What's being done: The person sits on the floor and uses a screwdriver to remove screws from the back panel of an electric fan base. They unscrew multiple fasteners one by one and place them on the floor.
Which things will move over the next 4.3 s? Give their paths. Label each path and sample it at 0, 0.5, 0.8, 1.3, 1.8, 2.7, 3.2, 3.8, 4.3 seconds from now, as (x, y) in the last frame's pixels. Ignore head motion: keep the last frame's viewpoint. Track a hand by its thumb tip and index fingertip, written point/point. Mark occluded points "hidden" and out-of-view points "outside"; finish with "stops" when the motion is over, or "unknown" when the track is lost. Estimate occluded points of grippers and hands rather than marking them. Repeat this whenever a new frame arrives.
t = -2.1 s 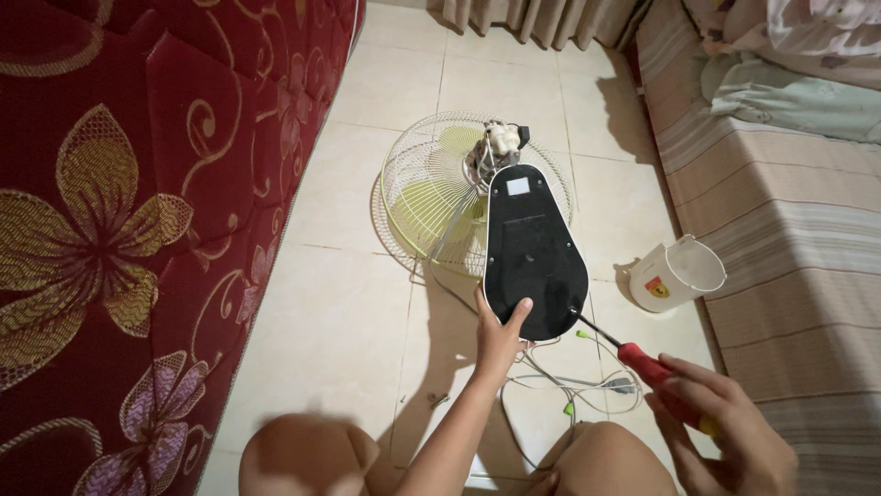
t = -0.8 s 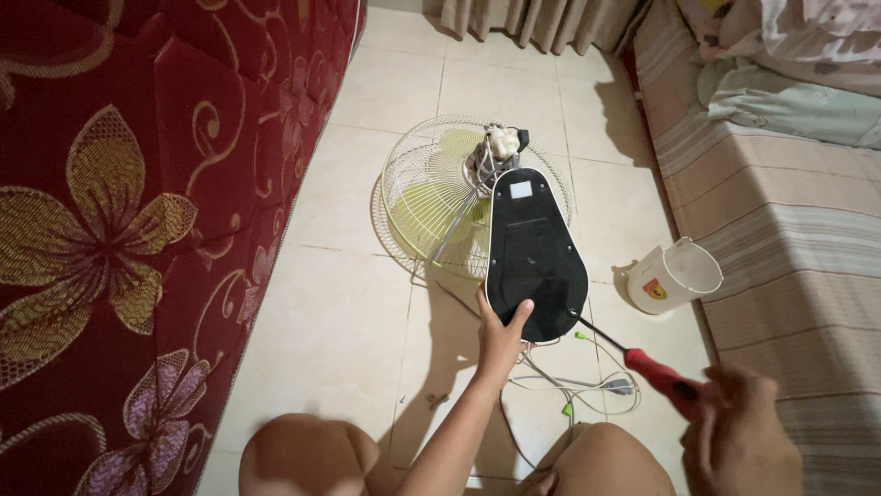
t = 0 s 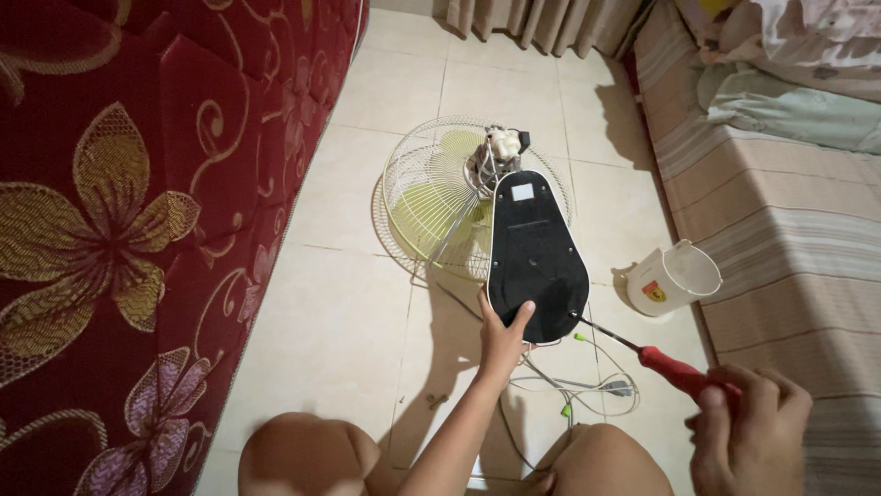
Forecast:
red-handled screwdriver: (661, 364) (660, 368) (655, 371) (652, 371) (654, 373) (656, 377) (657, 375) (652, 379) (653, 361)
right hand: (716, 389)/(725, 371) (725, 393)/(732, 390) (700, 393)/(716, 364) (697, 403)/(720, 379) (694, 403)/(736, 376) (702, 413)/(760, 382) (695, 404)/(756, 378) (695, 401)/(742, 389) (695, 400)/(709, 383)

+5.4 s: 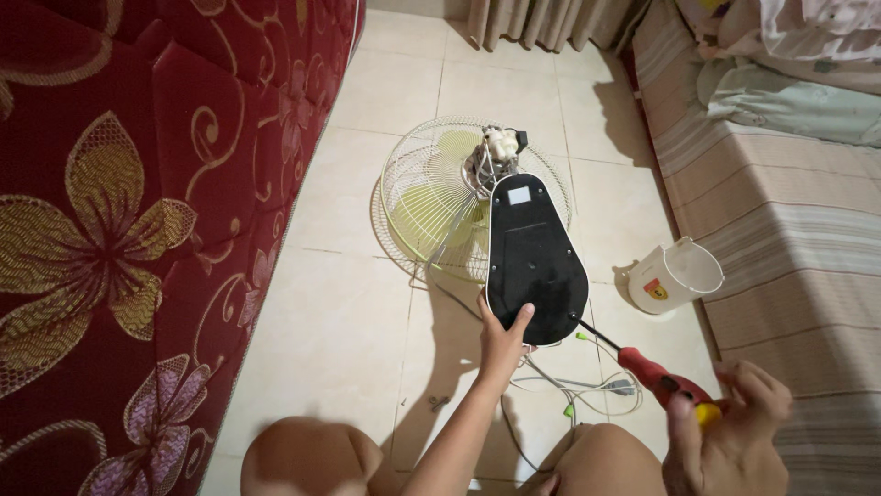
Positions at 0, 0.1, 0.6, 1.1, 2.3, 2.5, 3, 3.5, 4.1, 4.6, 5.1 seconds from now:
red-handled screwdriver: (644, 371) (643, 372) (645, 364) (644, 375) (630, 379) (639, 374) (646, 372) (646, 363) (643, 356) (623, 375) (639, 372)
right hand: (684, 397)/(737, 376) (683, 405)/(735, 382) (668, 391)/(693, 364) (685, 418)/(702, 386) (652, 433)/(659, 397) (661, 401)/(685, 396) (673, 394)/(698, 375) (681, 383)/(709, 377) (674, 390)/(685, 358) (641, 398)/(680, 420) (641, 411)/(656, 392)

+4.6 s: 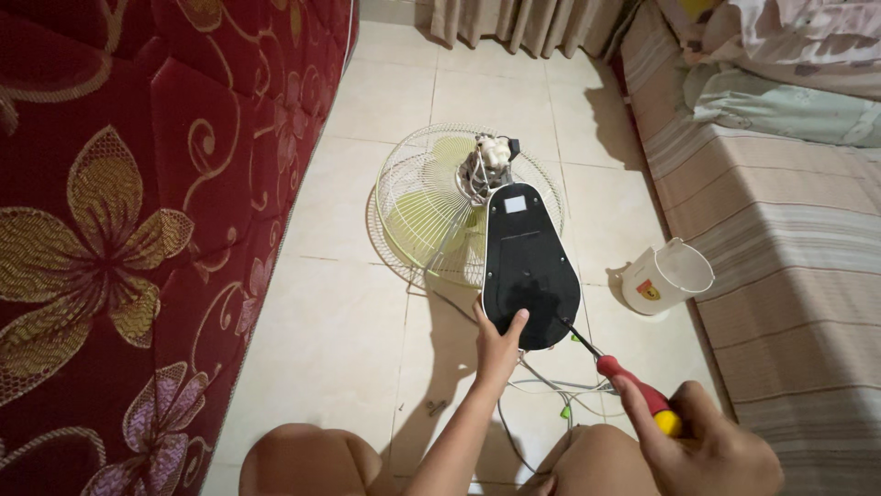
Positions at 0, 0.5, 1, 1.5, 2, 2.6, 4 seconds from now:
red-handled screwdriver: (618, 376) (632, 373) (622, 379) (636, 370) (627, 377) (631, 372) (621, 372)
right hand: (636, 398)/(674, 419) (635, 411)/(650, 392) (644, 423)/(664, 392) (659, 381)/(676, 364) (659, 427)/(661, 386) (657, 383)/(684, 381) (645, 391)/(683, 422)

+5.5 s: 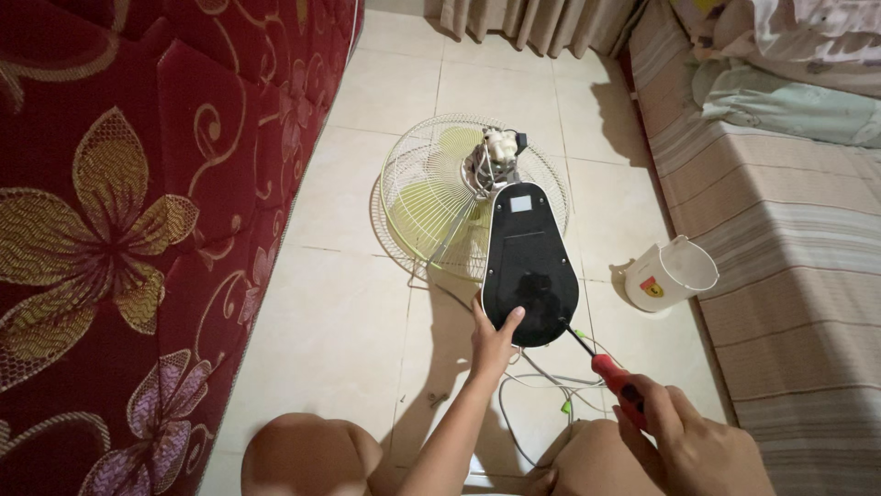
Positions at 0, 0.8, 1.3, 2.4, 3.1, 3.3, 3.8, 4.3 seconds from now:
red-handled screwdriver: (610, 372) (609, 374) (539, 430) (485, 396) stops
electric fan with black base panel: (512, 237) (511, 236) (496, 228) (503, 230) (500, 229) (502, 229) (507, 226) (509, 229)
left hand: (521, 310)/(484, 289) (514, 307)/(477, 286) (496, 298)/(471, 277) (486, 312)/(485, 286) (491, 317)/(486, 284) (492, 320)/(486, 286) (496, 318)/(486, 283) (502, 316)/(490, 285)
right hand: (620, 415)/(635, 376) (614, 399)/(639, 383) (566, 462)/(562, 421) (408, 413)/(411, 407) (465, 403)/(458, 397) (441, 432)/(436, 416) (441, 428)/(437, 416) (498, 397)/(496, 391)

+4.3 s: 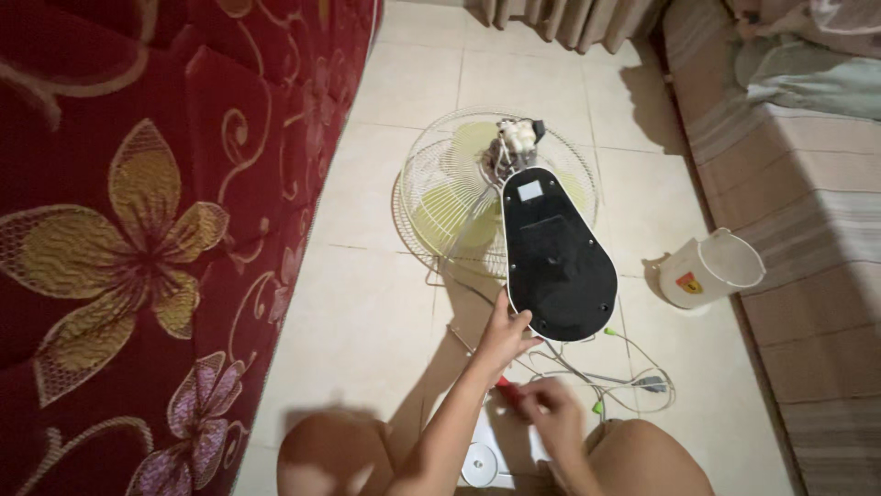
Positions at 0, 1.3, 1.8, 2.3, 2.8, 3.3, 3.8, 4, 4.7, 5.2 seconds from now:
left hand: (529, 314)/(516, 282) (555, 311)/(529, 279) (556, 311)/(532, 279) (556, 310)/(533, 278) (558, 312)/(537, 279) (556, 312)/(537, 282) (557, 311)/(537, 280) (557, 312)/(534, 279) stops
right hand: (526, 396)/(524, 390) (572, 327)/(579, 307) (571, 324)/(579, 314) (572, 327)/(586, 319) (570, 324)/(577, 321) (566, 324)/(571, 314) (574, 332)/(568, 322) (569, 331)/(571, 322) (570, 333)/(574, 323) (580, 353)/(584, 354)

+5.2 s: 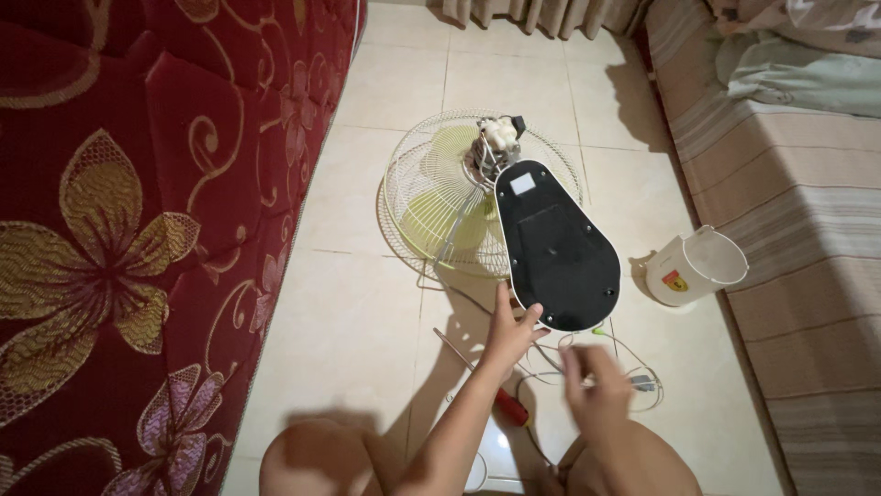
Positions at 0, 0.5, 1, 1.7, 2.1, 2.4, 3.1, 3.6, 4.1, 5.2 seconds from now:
red-handled screwdriver: (504, 401) (509, 387) (669, 424) (624, 402) (612, 397) (608, 394) stops
right hand: (566, 352)/(570, 353) (512, 402)/(520, 390) (695, 460)/(722, 437) (641, 432)/(685, 413) (630, 425)/(673, 407) (627, 421)/(669, 402) (625, 449)/(663, 414) (626, 435)/(662, 412) (626, 435)/(661, 412) (635, 431)/(670, 412)

